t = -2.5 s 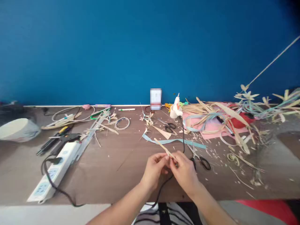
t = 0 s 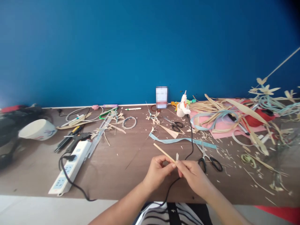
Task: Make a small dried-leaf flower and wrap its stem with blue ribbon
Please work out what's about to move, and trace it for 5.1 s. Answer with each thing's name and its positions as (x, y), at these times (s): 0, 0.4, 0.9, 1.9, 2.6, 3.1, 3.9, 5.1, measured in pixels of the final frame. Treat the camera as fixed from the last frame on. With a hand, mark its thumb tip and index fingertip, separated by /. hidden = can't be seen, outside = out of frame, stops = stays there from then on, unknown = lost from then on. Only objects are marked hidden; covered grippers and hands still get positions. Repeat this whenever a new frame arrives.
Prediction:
small pale dried-leaf petal: (177, 157) (175, 157) (173, 156) (174, 164) (176, 161) (169, 168) (170, 171) (171, 175)
thin wooden stick: (167, 155) (171, 160) (166, 153) (235, 153) (230, 156) stops
large black-handled scissors: (206, 158) (206, 158) (206, 158) (206, 158) (214, 160) (205, 176) (198, 181) (200, 185)
left hand: (176, 164)/(175, 166) (177, 168)/(177, 171) (172, 163)/(172, 164) (173, 167)/(170, 171) (173, 164)/(170, 165) (165, 168)/(160, 165) (166, 172)/(162, 168) (168, 176)/(163, 172)
right hand: (175, 161)/(182, 178) (176, 164)/(184, 185) (175, 163)/(178, 175) (244, 164)/(240, 157) (216, 166)/(217, 168) (212, 191)/(211, 180) (207, 195)/(206, 183) (205, 197)/(207, 186)

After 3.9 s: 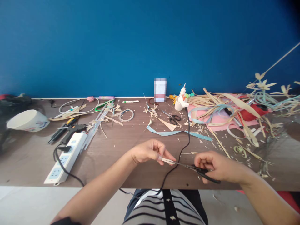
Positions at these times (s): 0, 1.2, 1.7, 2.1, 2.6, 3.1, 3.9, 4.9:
small pale dried-leaf petal: (167, 161) (169, 164) (171, 146) (173, 145) (177, 151) (181, 154) (177, 134) hidden
large black-handled scissors: (195, 169) (197, 172) (216, 163) (218, 162) (192, 147) (194, 144) (212, 154) (215, 151)
left hand: (164, 161)/(160, 158) (166, 164)/(161, 161) (169, 150)/(166, 152) (172, 150)/(171, 152) (176, 156)/(174, 158) (178, 156)/(176, 157) (178, 137)/(176, 139) (182, 120)/(186, 120)
right hand: (202, 182)/(201, 171) (200, 184)/(202, 174) (214, 168)/(218, 168) (211, 167)/(213, 168) (182, 150)/(185, 147) (183, 149)/(188, 148) (206, 159)/(209, 160) (208, 159)/(210, 162)

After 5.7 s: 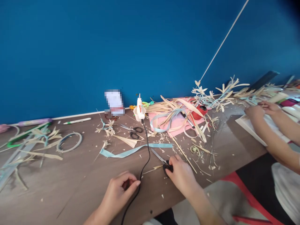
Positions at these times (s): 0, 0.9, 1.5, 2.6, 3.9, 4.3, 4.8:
curly pale green leaf strip: (195, 150) (196, 150) (144, 188) (127, 184) (118, 189) (122, 175) (122, 170)
left hand: (138, 181)/(136, 186) (138, 189)/(137, 197) (151, 202)/(144, 166) (110, 198)/(107, 202) (86, 171)/(85, 174) (105, 169)/(103, 172) (118, 178)/(120, 169)
right hand: (169, 168)/(170, 167) (195, 150)/(197, 147) (152, 186)/(143, 183) (142, 168)/(146, 165) (147, 205)/(148, 212) (133, 178)/(132, 173) (121, 180)/(121, 178)

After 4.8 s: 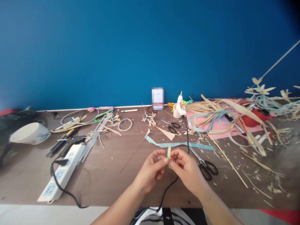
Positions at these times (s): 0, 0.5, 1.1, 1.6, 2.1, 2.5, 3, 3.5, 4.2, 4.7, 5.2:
curly pale green leaf strip: (169, 154) (167, 156) (168, 156) (169, 155) (169, 155) (169, 156) (171, 162) (217, 179) (172, 169) (166, 156) (168, 167)
narrow curly pale green leaf strip: hidden hidden hidden hidden hidden hidden (145, 145) (115, 132) (134, 131) stops
left hand: (168, 158)/(166, 152) (172, 162)/(169, 165) (168, 165)/(170, 166) (169, 163)/(169, 165) (169, 162)/(170, 165) (168, 163)/(169, 167) (140, 147)/(140, 148) (111, 131)/(113, 131) (168, 153)/(169, 152) (161, 145)/(161, 148) (167, 150)/(164, 154)
right hand: (169, 161)/(169, 159) (171, 164)/(170, 163) (172, 166)/(174, 168) (173, 165)/(173, 168) (171, 164)/(173, 167) (169, 165)/(172, 168) (189, 166)/(192, 170) (218, 166)/(221, 172) (171, 162)/(174, 163) (173, 162)/(169, 161) (185, 166)/(185, 169)

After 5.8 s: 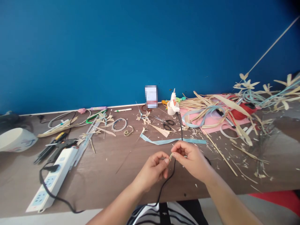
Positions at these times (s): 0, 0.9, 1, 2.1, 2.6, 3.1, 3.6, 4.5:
curly pale green leaf strip: (171, 157) (173, 156) (168, 153) (169, 161) (167, 160) (165, 159) (156, 157) (157, 156)
left hand: (171, 157)/(170, 162) (170, 161)/(172, 167) (167, 157)/(169, 162) (169, 165)/(173, 166) (168, 161)/(172, 165) (166, 159)/(168, 163) (156, 149)/(157, 150) (157, 148)/(157, 150)
right hand: (174, 153)/(173, 154) (177, 145)/(177, 143) (180, 142)/(179, 140) (170, 145)/(170, 150) (169, 145)/(169, 149) (168, 145)/(168, 145) (160, 168)/(162, 171) (165, 171)/(165, 172)

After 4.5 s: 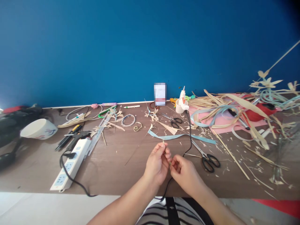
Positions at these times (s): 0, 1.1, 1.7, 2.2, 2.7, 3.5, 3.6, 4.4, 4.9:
large black-handled scissors: (206, 157) (206, 157) (217, 173) (193, 173) (192, 171) (181, 180) (183, 182) (184, 184) (228, 162)
curly pale green leaf strip: (165, 152) (173, 148) (173, 148) (174, 152) (173, 155) (161, 153) (161, 155) (163, 161) (165, 152)
left hand: (166, 144)/(166, 146) (173, 150)/(172, 153) (172, 150)/(173, 153) (174, 153)/(174, 157) (174, 155)/(175, 159) (156, 138)/(154, 138) (157, 138)/(156, 139) (162, 143)/(161, 143) (162, 142)/(163, 142)
right hand: (172, 167)/(172, 168) (209, 163)/(212, 162) (222, 177)/(214, 186) (191, 183)/(197, 181) (190, 180)/(198, 180) (182, 195)/(187, 190) (184, 197)/(189, 189) (188, 197)/(194, 194) (225, 165)/(235, 171)

